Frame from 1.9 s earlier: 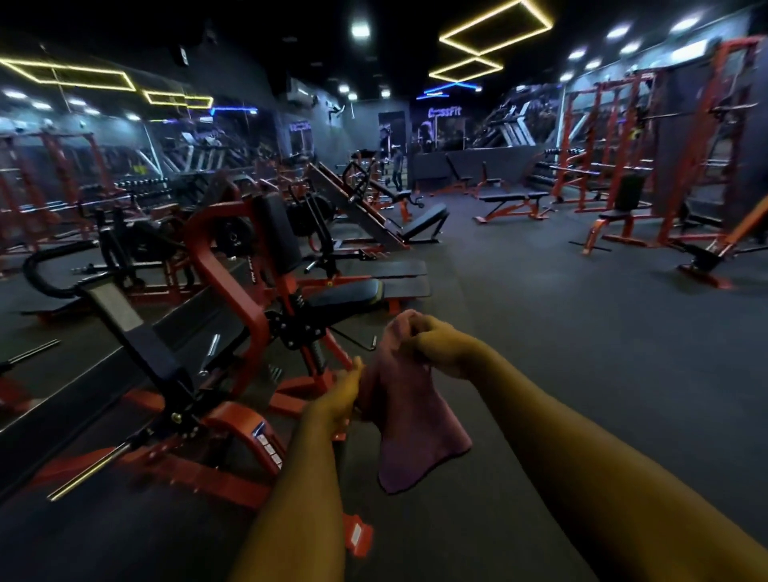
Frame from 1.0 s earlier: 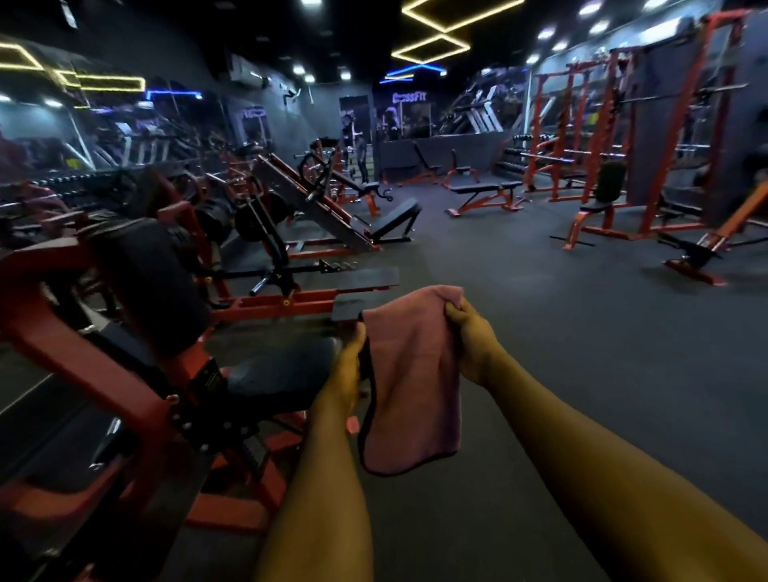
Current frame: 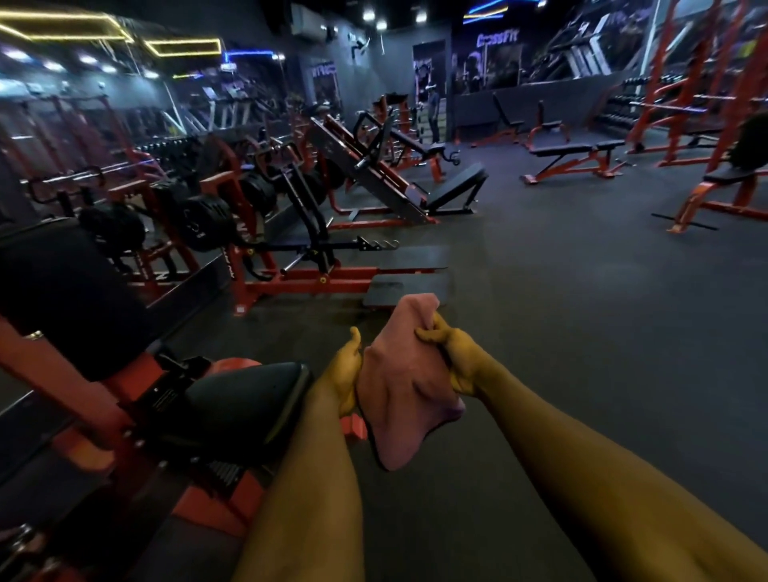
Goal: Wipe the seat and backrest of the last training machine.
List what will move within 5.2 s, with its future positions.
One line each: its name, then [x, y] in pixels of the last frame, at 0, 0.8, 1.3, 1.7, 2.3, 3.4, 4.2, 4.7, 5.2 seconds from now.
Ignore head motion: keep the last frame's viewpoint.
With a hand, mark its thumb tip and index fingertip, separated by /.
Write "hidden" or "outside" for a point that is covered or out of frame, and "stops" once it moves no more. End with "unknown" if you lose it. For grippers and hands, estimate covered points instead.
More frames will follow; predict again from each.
pink cleaning cloth: [404, 380] [363, 386] [363, 357] [359, 369] [288, 326] [281, 382] [267, 375] stops
left hand: [356, 329]/[396, 348] [333, 339]/[336, 339] [328, 345]/[317, 340] [311, 331]/[306, 334] [231, 382]/[232, 384] [204, 394]/[206, 406] [270, 377]/[275, 358] [294, 379]/[301, 359] [294, 368]/[292, 351]
right hand: [409, 332]/[407, 313] [397, 361]/[408, 340] [394, 329]/[398, 327] [370, 327]/[369, 320] [280, 341]/[277, 337] [244, 402]/[247, 385] [333, 380]/[324, 389] [321, 388]/[310, 391] [304, 394]/[309, 385]

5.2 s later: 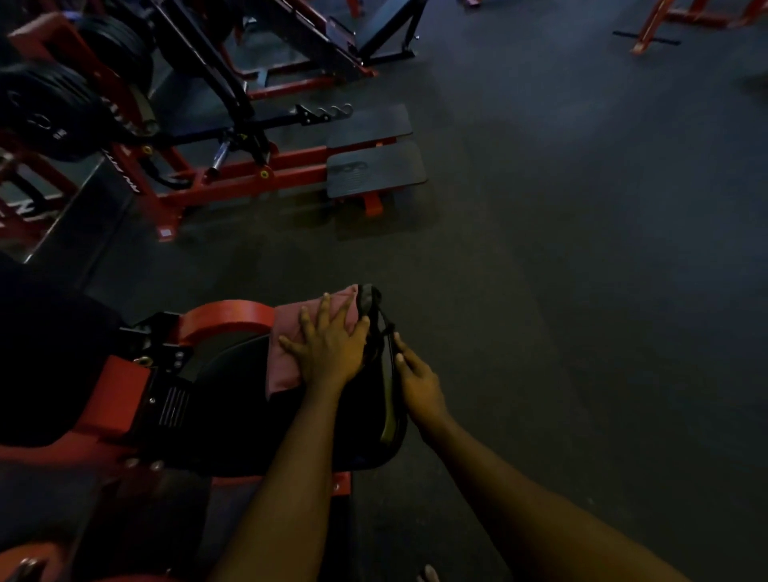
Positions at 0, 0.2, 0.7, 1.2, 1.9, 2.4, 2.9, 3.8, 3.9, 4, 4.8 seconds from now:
pink cleaning cloth: [319, 335] [315, 362] [320, 335] [329, 329] [295, 384] [303, 368] [291, 387] [293, 413] [311, 423] [324, 433] [243, 434]
left hand: [366, 320]/[346, 294] [359, 360]/[338, 324] [363, 325]/[342, 301] [371, 320]/[352, 300] [341, 376]/[317, 348] [352, 359]/[331, 329] [344, 375]/[323, 351] [340, 361]/[302, 354] [367, 372]/[321, 368] [391, 391]/[339, 383] [284, 392]/[249, 380]
right hand: [401, 354]/[396, 337] [399, 361]/[395, 342] [399, 363]/[397, 347] [400, 366]/[398, 352] [384, 339]/[394, 320] [386, 320]/[379, 309] [372, 304]/[365, 302] [365, 306]/[357, 307] [366, 306]/[357, 309] [366, 306]/[356, 310] [369, 309]/[370, 309]

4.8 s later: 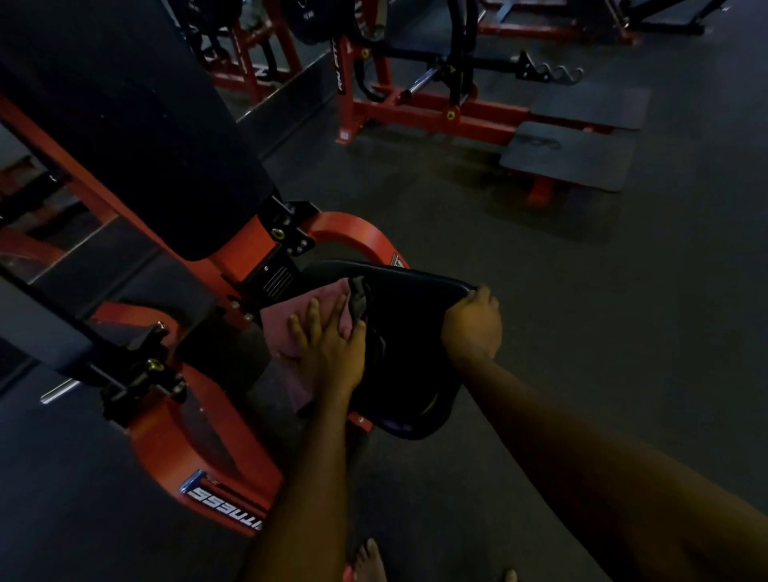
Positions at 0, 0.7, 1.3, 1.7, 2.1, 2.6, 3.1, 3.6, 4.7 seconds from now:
pink cleaning cloth: [312, 336] [322, 322] [360, 311] [381, 282] [378, 286] [323, 311] [304, 311] [304, 297] [388, 405]
left hand: [359, 324]/[338, 296] [374, 321]/[359, 287] [408, 337]/[402, 297] [439, 300]/[427, 266] [430, 299]/[420, 265] [380, 318]/[363, 284] [352, 314]/[331, 283] [350, 294]/[332, 270] [385, 373]/[329, 396]

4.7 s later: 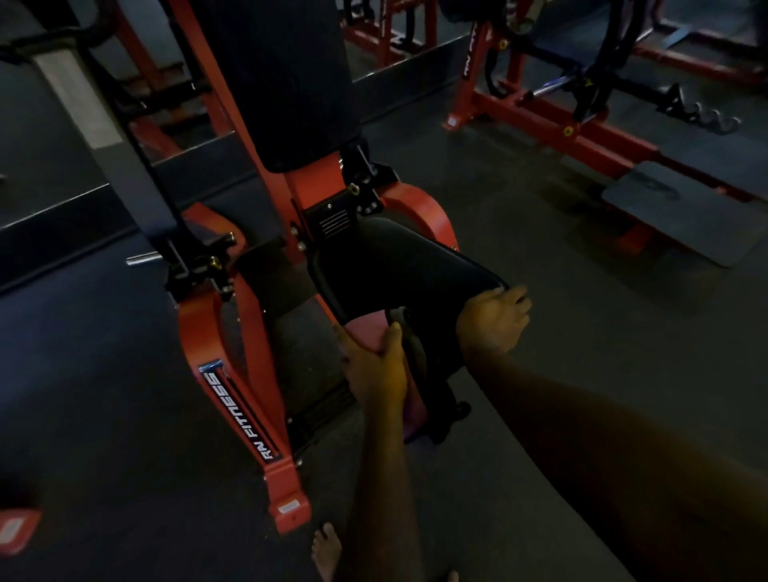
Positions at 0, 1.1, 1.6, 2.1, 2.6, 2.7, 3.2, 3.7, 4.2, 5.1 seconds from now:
pink cleaning cloth: [386, 356] [340, 304] [327, 273] [364, 229] [431, 238] [434, 237] [456, 249] [475, 271] [466, 296] [396, 351]
left hand: [394, 327]/[339, 329] [360, 292]/[315, 300] [358, 270]/[334, 252] [392, 243]/[385, 215] [469, 251]/[462, 251] [469, 251]/[465, 249] [497, 266]/[490, 260] [518, 299]/[509, 275] [511, 341]/[515, 288] [437, 336]/[371, 350]
right hand: [501, 292]/[518, 292] [500, 290]/[515, 292] [500, 289]/[514, 294] [500, 287]/[507, 294] [526, 295]/[518, 310] [528, 300]/[519, 314] [525, 316]/[509, 315] [565, 313]/[542, 314] [575, 266]/[555, 281] [514, 275]/[499, 274]

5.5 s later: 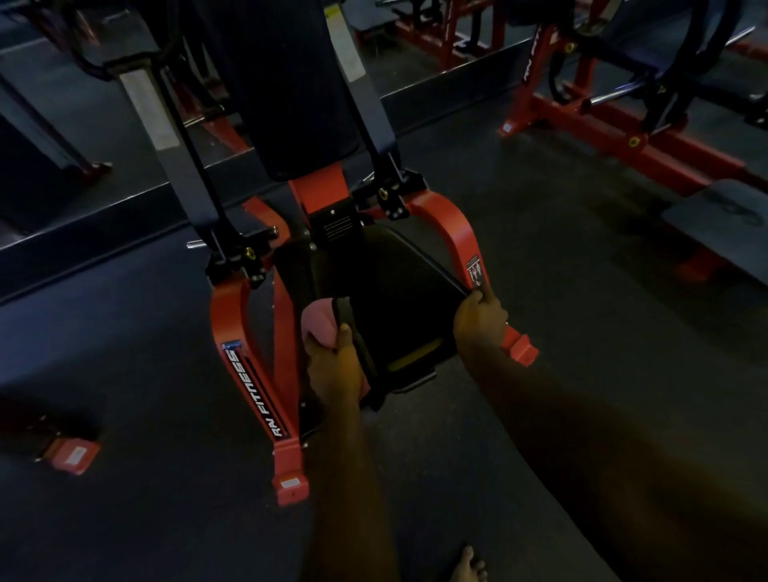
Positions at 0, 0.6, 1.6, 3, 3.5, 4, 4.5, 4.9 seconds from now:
pink cleaning cloth: [338, 330] [320, 302] [412, 283] [195, 3] outside outside outside [195, 4]
right hand: [480, 294]/[471, 291] [476, 291]/[470, 290] [493, 270]/[465, 289] outside outside outside outside outside

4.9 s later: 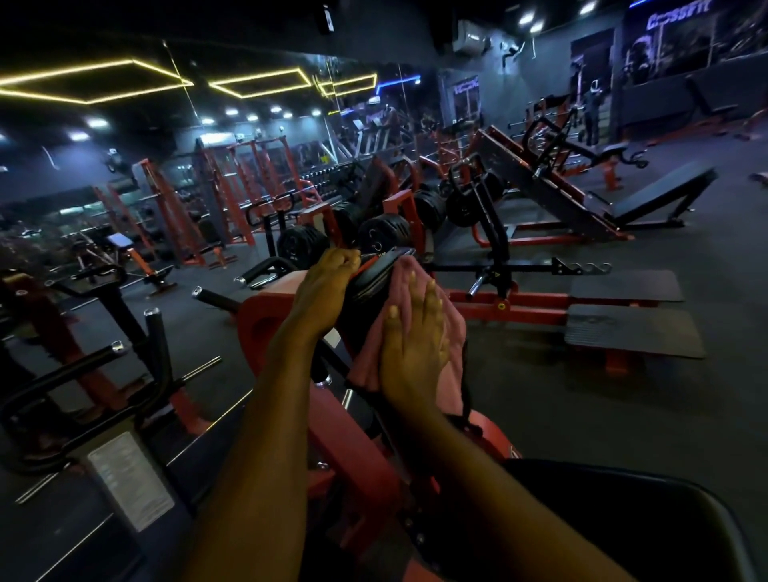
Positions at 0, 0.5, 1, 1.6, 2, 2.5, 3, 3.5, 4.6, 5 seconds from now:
pink cleaning cloth: [410, 338] [415, 355] [410, 292] [446, 382] [422, 317] [441, 344] [452, 372] [448, 373] [462, 418] [464, 424]
left hand: [353, 255]/[367, 260] [353, 260]/[366, 258] [343, 258]/[365, 255] [350, 254]/[363, 252] [348, 254]/[365, 257] [346, 260]/[361, 254] [341, 264]/[360, 258] stops
right hand: [395, 311]/[429, 273] [400, 339]/[428, 300] [396, 252]/[411, 227] [447, 358]/[450, 348] [408, 287]/[433, 264] [441, 328]/[453, 310] [440, 371]/[468, 340] [451, 344]/[451, 335] [453, 393]/[446, 406] [468, 412]/[462, 409]

